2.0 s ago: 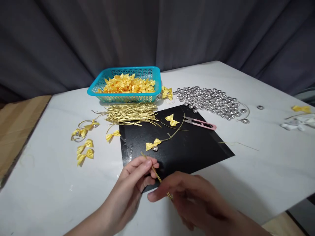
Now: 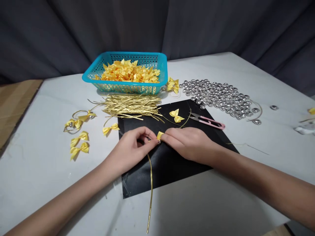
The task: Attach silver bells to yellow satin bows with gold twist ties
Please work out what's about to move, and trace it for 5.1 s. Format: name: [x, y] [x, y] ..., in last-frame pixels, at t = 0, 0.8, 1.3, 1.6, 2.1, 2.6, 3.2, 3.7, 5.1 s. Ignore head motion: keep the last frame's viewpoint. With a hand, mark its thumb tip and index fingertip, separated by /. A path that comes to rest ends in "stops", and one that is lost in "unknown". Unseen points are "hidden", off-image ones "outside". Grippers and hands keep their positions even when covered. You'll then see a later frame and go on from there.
yellow satin bow with silver bell and gold cord: [159, 137] [161, 140] [160, 142] [161, 143] [159, 143] [162, 142] [161, 143] [161, 141] [162, 140]
left hand: [159, 138]/[158, 141] [162, 140]/[153, 136] [161, 139]/[162, 140] [162, 139]/[161, 142] [162, 136]/[163, 143] [165, 143]/[165, 144] [167, 147]/[163, 146] [164, 140]/[157, 138] [164, 139]/[161, 140]
right hand: [169, 137]/[164, 139] [163, 140]/[167, 145] [160, 141]/[166, 145] [160, 144]/[168, 144] [165, 143]/[164, 142] [162, 138]/[163, 142] [160, 140]/[164, 141] [163, 143]/[172, 141] [166, 140]/[171, 148]

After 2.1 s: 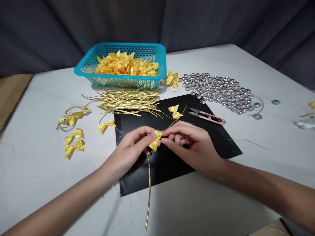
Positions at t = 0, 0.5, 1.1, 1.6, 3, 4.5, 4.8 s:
yellow satin bow with silver bell and gold cord: [157, 140] [160, 139] [159, 139] [159, 137] [160, 137] [151, 149] [151, 144]
left hand: [160, 133]/[161, 140] [163, 140]/[163, 141] [165, 144]/[161, 142] [162, 136]/[154, 135] [162, 136]/[159, 137] [157, 138]/[157, 143] [155, 134]/[155, 138]
right hand: [163, 139]/[162, 139] [160, 135]/[162, 139] [158, 137]/[163, 138] [161, 140]/[170, 138] [165, 136]/[170, 145] [170, 131]/[164, 127] outside/[157, 228]

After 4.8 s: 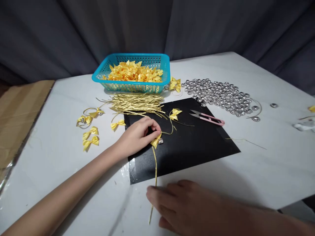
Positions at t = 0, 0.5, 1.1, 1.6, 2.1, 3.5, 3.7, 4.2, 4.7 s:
gold twist tie: [156, 178] [161, 200] [157, 187] [154, 175] [159, 168] [167, 160] [168, 160] [165, 159] [167, 148]
left hand: [161, 131]/[161, 135] [131, 168]/[132, 175] [176, 219]/[180, 214] [154, 164]/[161, 164] [151, 145]/[156, 148] [165, 157]/[162, 165] [166, 155]/[164, 165] [165, 155]/[162, 164] [169, 154]/[167, 165]
right hand: [162, 220]/[162, 211] outside [196, 221]/[191, 227] [163, 203]/[145, 196] [177, 171]/[171, 172] [164, 159]/[170, 161] [163, 159]/[169, 159] [163, 161]/[166, 156] [170, 157]/[172, 158]

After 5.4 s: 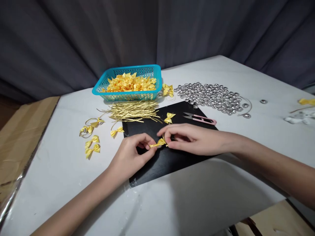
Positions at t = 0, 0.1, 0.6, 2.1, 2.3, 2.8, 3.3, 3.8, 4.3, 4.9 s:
yellow satin bow with silver bell and gold cord: [159, 144] [158, 144] [170, 170] [167, 149] [166, 149] [165, 145] stops
gold twist tie: [164, 136] [165, 148] [166, 128] [171, 158] [169, 159] [170, 161] hidden hidden hidden [165, 159]
left hand: [155, 147]/[155, 149] [154, 148]/[155, 149] [168, 172]/[165, 172] [165, 143]/[166, 150] [166, 143]/[166, 149] [170, 149]/[164, 147] [168, 144]/[164, 150] [166, 146]/[163, 153] [167, 145]/[162, 154] [165, 142]/[164, 151]
right hand: [169, 145]/[172, 148] [171, 150]/[174, 152] [166, 123]/[170, 124] [164, 148]/[169, 146] [165, 147]/[169, 148] [167, 146]/[169, 147] [166, 145]/[168, 146] [166, 147]/[168, 150] [168, 146]/[169, 149] [167, 147]/[171, 148]

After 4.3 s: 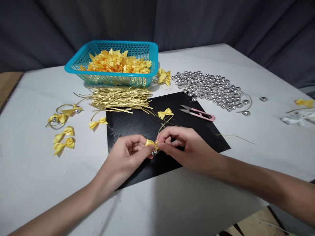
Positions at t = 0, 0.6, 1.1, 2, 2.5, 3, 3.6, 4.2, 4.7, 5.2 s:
yellow satin bow with silver bell and gold cord: [154, 146] [153, 144] [154, 151] [155, 153] [155, 146] [155, 145] [155, 149] [155, 148] [155, 147] [154, 141]
gold twist tie: hidden [154, 162] [156, 162] hidden hidden hidden hidden hidden hidden [153, 149]
left hand: [158, 144]/[150, 154] [155, 140]/[153, 151] [159, 149]/[154, 158] [160, 151]/[155, 162] [157, 145]/[157, 149] [156, 145]/[157, 147] [157, 148]/[156, 153] [157, 145]/[156, 153] [156, 142]/[155, 152] [153, 137]/[155, 144]
right hand: [158, 145]/[159, 148] [157, 149]/[161, 148] [161, 153]/[160, 154] [160, 155]/[161, 156] [162, 144]/[162, 149] [164, 145]/[162, 148] [162, 146]/[162, 151] [160, 145]/[163, 150] [163, 146]/[164, 151] [163, 140]/[164, 148]

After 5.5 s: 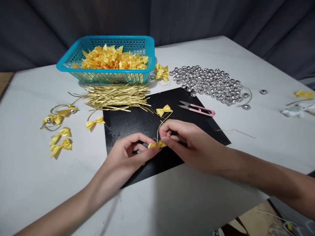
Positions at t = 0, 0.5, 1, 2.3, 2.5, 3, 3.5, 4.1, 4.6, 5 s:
yellow satin bow with silver bell and gold cord: [157, 145] [153, 135] [155, 138] [155, 138] [154, 140] [154, 143] [156, 144] [155, 143] [153, 142] [164, 161]
gold twist tie: [174, 138] [174, 137] [154, 169] [158, 154] [157, 155] [154, 156] hidden hidden [160, 149] hidden
left hand: [160, 145]/[158, 147] [152, 136]/[152, 138] [153, 136]/[155, 141] [160, 141]/[156, 140] [157, 141]/[155, 142] [156, 143]/[154, 144] [163, 143]/[157, 149] [160, 147]/[156, 151] [154, 140]/[150, 149] [165, 158]/[159, 165]
right hand: [163, 137]/[165, 144] [163, 138]/[166, 144] [161, 161]/[166, 169] [158, 139]/[160, 144] [157, 141]/[158, 146] [158, 143]/[154, 143] [159, 143]/[162, 148] [160, 142]/[162, 146] [169, 140]/[167, 144] [176, 103]/[181, 112]

